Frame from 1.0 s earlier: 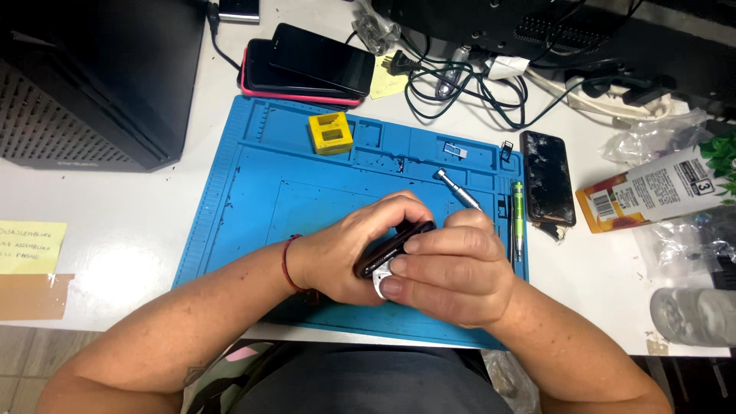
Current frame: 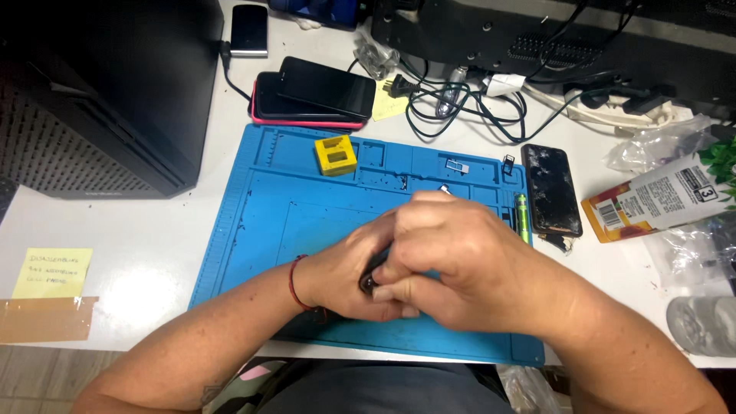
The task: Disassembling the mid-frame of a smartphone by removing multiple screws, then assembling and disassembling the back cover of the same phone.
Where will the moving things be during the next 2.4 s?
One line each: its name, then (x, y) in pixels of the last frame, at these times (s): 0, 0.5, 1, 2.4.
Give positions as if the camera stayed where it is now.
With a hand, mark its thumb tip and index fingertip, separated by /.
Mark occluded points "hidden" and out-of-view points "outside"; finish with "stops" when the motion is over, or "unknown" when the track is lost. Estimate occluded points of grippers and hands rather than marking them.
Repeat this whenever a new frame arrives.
black phone back cover: (373, 269) (371, 244) (348, 201) (297, 200)
smartphone body with battery: (376, 274) (382, 261) (408, 280) (414, 245)
left hand: (416, 309)/(433, 224) (358, 288)/(416, 220) (353, 165)/(364, 150) (384, 229)/(416, 227)
right hand: (377, 275)/(391, 286) (384, 309)/(386, 291) (430, 316)/(438, 292) (463, 217)/(470, 212)

